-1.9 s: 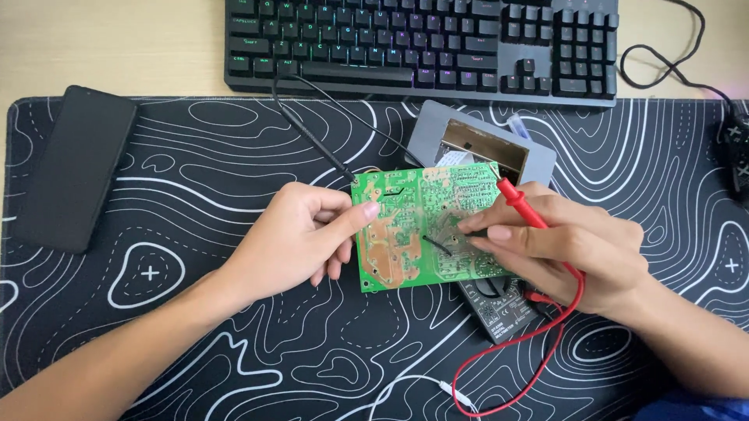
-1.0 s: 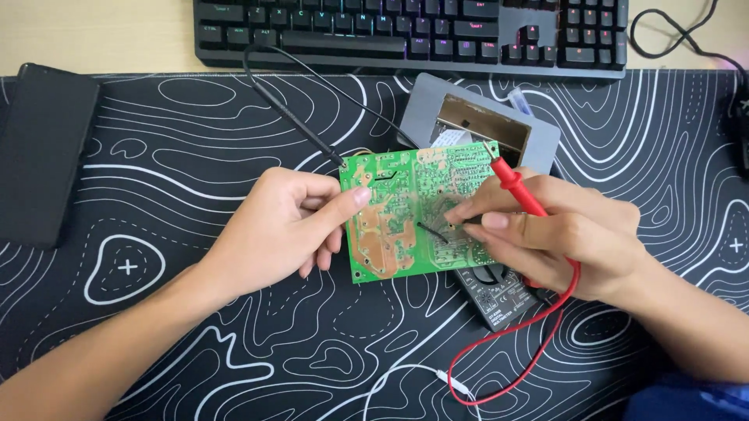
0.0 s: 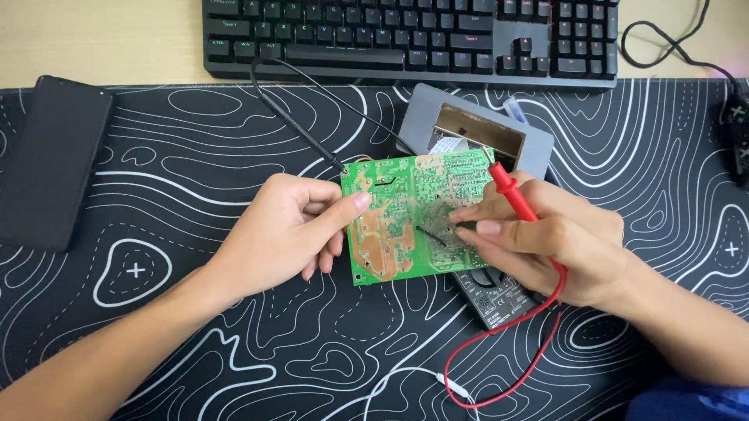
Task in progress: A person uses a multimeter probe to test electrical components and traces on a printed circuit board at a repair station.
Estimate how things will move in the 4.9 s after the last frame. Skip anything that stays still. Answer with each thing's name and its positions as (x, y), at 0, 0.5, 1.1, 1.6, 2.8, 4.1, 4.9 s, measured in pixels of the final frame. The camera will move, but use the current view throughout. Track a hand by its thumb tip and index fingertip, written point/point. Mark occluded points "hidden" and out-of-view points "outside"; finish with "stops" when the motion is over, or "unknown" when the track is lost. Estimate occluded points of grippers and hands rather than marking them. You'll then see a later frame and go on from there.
red multimeter probe: (515, 198) (564, 134) (549, 171) (532, 175) (527, 184) (535, 250) (524, 276)
right hand: (464, 236)/(490, 236) (591, 212)/(541, 169) (523, 164)/(510, 157) (506, 169)/(502, 174) (501, 174)/(491, 177) (504, 244)/(502, 253) (486, 271)/(483, 272)

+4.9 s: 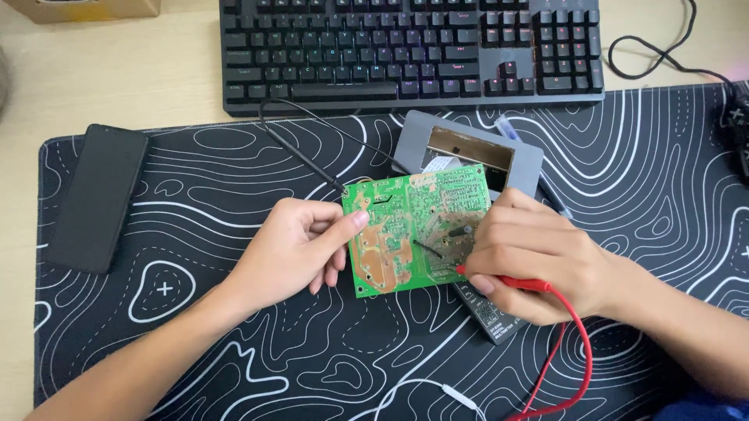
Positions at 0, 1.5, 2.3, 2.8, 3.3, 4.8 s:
red multimeter probe: (508, 280) (512, 218) (489, 210) (483, 195) (537, 160) (524, 171)
right hand: (471, 276)/(471, 278) (485, 213)/(480, 218) (467, 220)/(470, 208) (478, 205)/(464, 191) (537, 141)/(524, 152) (512, 175)/(506, 159)

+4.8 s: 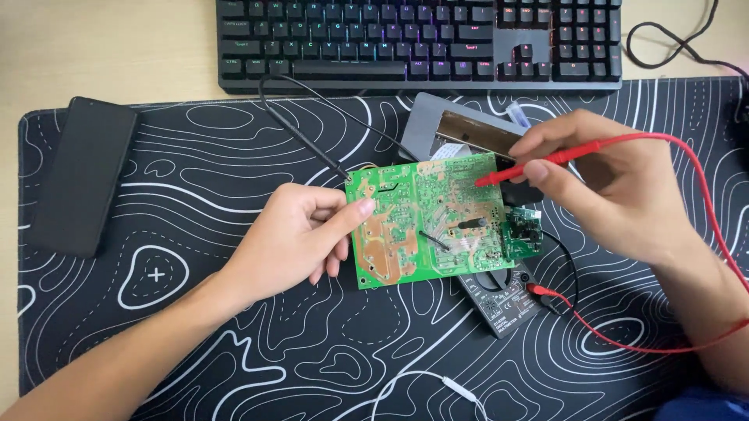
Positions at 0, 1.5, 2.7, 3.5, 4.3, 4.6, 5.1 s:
red multimeter probe: (538, 163) (716, 51) (528, 173) (539, 161) (531, 157) stops
right hand: (526, 167)/(520, 149) outside/(716, 42) (513, 175)/(495, 171) (523, 159)/(511, 154) (516, 152)/(511, 155) stops

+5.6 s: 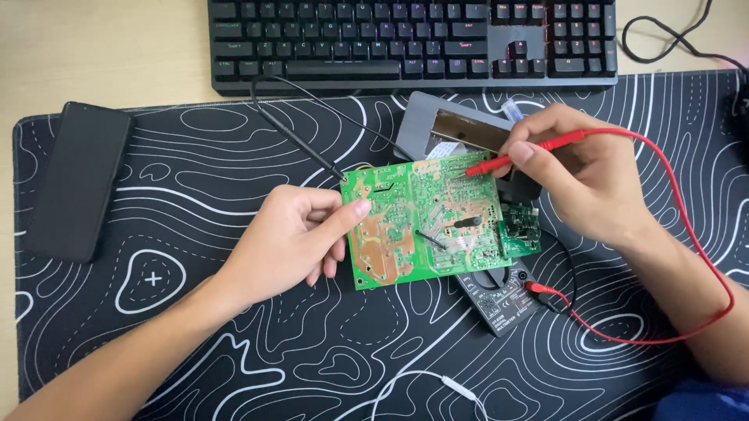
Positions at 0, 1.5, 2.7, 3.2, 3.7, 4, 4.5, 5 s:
left hand: (366, 205)/(338, 253) (362, 206)/(351, 249) (365, 207)/(356, 246) (364, 208)/(354, 246) (368, 206)/(339, 247) (369, 206)/(340, 246) (369, 206)/(341, 247) (365, 210)/(357, 246)

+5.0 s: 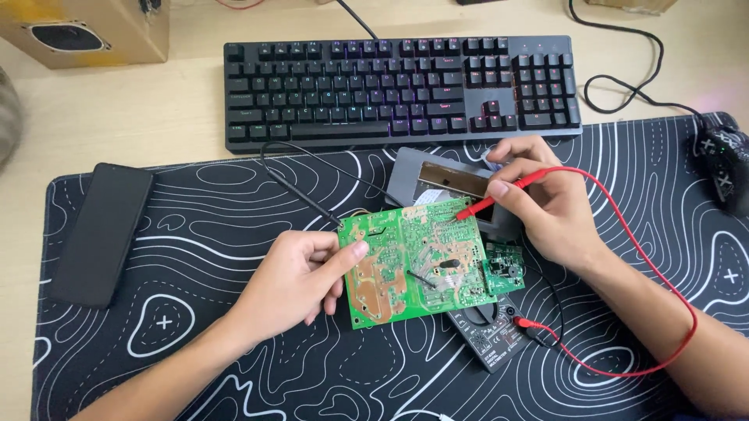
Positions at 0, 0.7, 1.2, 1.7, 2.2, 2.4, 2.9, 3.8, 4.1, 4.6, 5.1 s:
red multimeter probe: (501, 194) (498, 194) (503, 198) (506, 218) (496, 239) (500, 242) (511, 238) (501, 250) stops
left hand: (358, 251)/(352, 284) (359, 248)/(352, 283) (358, 249)/(351, 284) (363, 247)/(337, 286) (359, 252)/(338, 288) (362, 248)/(325, 287) (359, 228)/(325, 281) (402, 337)/(330, 333) (444, 333)/(390, 310) (433, 306)/(416, 310) (450, 305)/(453, 293)
right hand: (493, 182)/(488, 195) (489, 185)/(485, 196) (495, 187)/(492, 195) (493, 210)/(494, 208) (484, 238)/(474, 225) (490, 241)/(480, 228) (491, 237)/(482, 222) (494, 256)/(478, 236) (494, 250)/(476, 235) (493, 259)/(478, 238) (499, 252)/(485, 238)

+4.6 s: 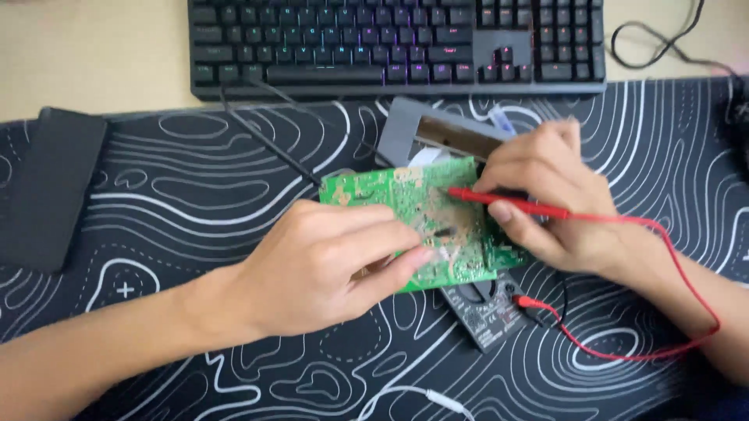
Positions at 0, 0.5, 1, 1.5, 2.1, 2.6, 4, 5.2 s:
red multimeter probe: (509, 203) (513, 200) (509, 196) (511, 196) (508, 196) (508, 195) (530, 192) (535, 188)
left hand: (424, 254)/(405, 260) (444, 253)/(448, 240) (399, 234)/(471, 235) (433, 245)/(462, 234) (463, 258)/(454, 242) (435, 229)/(464, 233) (359, 251)/(358, 234) (322, 289)/(350, 210)
right hand: (496, 207)/(481, 186) (504, 199)/(488, 186) (497, 198)/(485, 178) (501, 198)/(486, 177) (499, 196)/(485, 178) (497, 196)/(484, 178) (516, 186)/(506, 176) (527, 184)/(511, 181)

